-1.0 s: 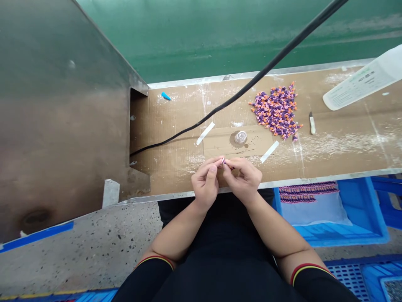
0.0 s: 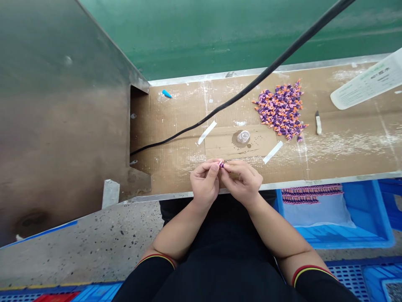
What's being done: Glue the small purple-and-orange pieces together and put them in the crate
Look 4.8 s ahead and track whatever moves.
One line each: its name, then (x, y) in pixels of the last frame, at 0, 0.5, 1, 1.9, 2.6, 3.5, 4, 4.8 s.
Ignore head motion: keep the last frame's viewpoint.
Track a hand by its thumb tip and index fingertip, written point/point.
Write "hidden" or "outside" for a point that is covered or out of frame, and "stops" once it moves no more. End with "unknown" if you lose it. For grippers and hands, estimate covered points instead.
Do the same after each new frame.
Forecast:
small purple-and-orange piece: (222, 165) (221, 167) (223, 166) (247, 145) (250, 136) (249, 137) (249, 136) (253, 139)
small pink piece: (220, 163) (219, 165) (222, 164) (209, 162) (215, 161) (216, 160) (216, 160) (212, 161)
left hand: (218, 165)/(219, 167) (216, 164)/(217, 167) (221, 166)/(220, 167) (205, 161)/(210, 160) (214, 164)/(214, 162) (215, 165)/(215, 163) (215, 165)/(215, 162) (210, 161)/(212, 160)
right hand: (222, 167)/(223, 169) (223, 169)/(223, 171) (225, 170)/(222, 169) (251, 148)/(246, 145) (254, 139)/(250, 137) (253, 140)/(249, 137) (252, 139)/(249, 137) (255, 143)/(252, 141)

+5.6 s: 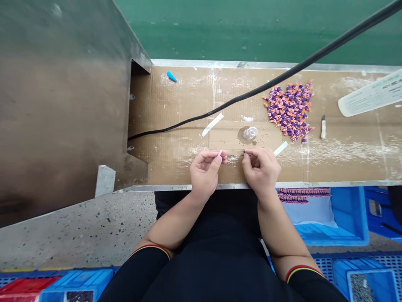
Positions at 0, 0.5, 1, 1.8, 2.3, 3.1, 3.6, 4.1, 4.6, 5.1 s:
small purple-and-orange piece: (244, 152) (246, 151) (232, 159) (232, 158) (233, 158) (257, 129) (309, 130) (259, 150) (229, 163) (226, 159)
small pink piece: (220, 154) (221, 154) (227, 157) (229, 157) (231, 157) (223, 155) (221, 156) (219, 155) (219, 157) (223, 158)
left hand: (222, 156)/(219, 157) (222, 158)/(220, 157) (226, 157)/(224, 156) (228, 158)/(227, 158) (230, 158)/(230, 158) (222, 159)/(221, 155) (218, 159)/(220, 157) (217, 159)/(217, 159) (217, 158)/(218, 158) (220, 159)/(221, 158)
right hand: (247, 153)/(244, 154) (249, 153)/(247, 155) (232, 164)/(232, 163) (231, 160)/(232, 161) (233, 161)/(234, 161) (262, 129)/(255, 131) (297, 137)/(290, 125) unknown

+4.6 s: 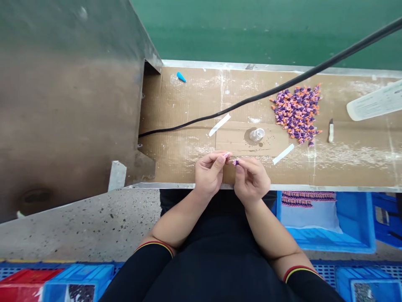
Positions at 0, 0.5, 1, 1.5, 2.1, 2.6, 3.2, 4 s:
small purple-and-orange piece: (236, 162) (233, 158) (234, 158) (237, 157) (240, 157) (240, 156) (238, 157) (353, 213)
small pink piece: (227, 156) (230, 157) (233, 156) (235, 155) (238, 155) (238, 155) (235, 157) (350, 211)
left hand: (225, 157)/(225, 157) (228, 157)/(228, 157) (232, 159)/(232, 158) (234, 159)/(234, 157) (235, 162)/(240, 158) (235, 161)/(239, 157) (233, 160)/(231, 156) (234, 160)/(236, 161)
right hand: (239, 166)/(237, 163) (235, 162)/(233, 160) (236, 160)/(235, 159) (237, 161)/(238, 159) (241, 161)/(241, 159) (241, 161)/(240, 157) (240, 160)/(239, 158) (350, 206)/(348, 210)

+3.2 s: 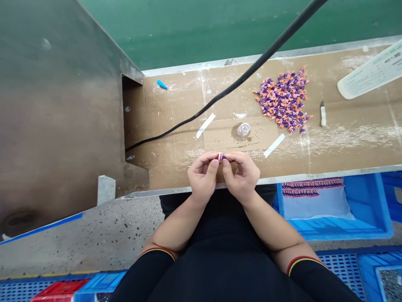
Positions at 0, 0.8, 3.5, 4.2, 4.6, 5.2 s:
small purple-and-orange piece: (222, 157) (360, 198) hidden hidden hidden hidden
small pink piece: (219, 157) (356, 197) hidden hidden hidden hidden
small purple-and-orange piece: hidden hidden (267, 123) (246, 126) (246, 126) (293, 122)
left hand: (216, 160)/(217, 156) (218, 160)/(221, 161) (166, 193)/(171, 198) (216, 165)/(229, 162) (215, 165)/(227, 161) (209, 163)/(215, 156)
right hand: (225, 160)/(223, 158) (355, 191)/(354, 196) (271, 123)/(264, 122) (249, 126)/(246, 125) (248, 126)/(245, 124) (287, 127)/(287, 121)

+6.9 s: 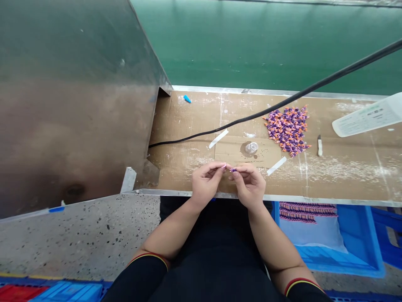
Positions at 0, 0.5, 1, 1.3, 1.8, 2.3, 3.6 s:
left hand: (226, 167)/(227, 166) (223, 168)/(223, 167) (223, 170)/(222, 168) (226, 169)/(225, 166) (223, 169)/(222, 168) (225, 171)/(223, 170) (224, 177)/(233, 170)

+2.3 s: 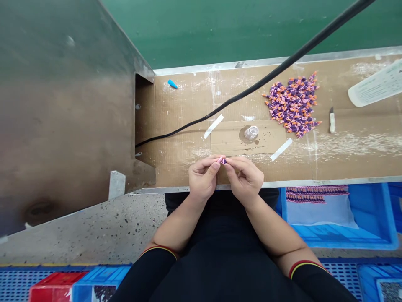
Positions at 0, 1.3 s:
left hand: (220, 164)/(219, 162) (221, 170)/(229, 161)

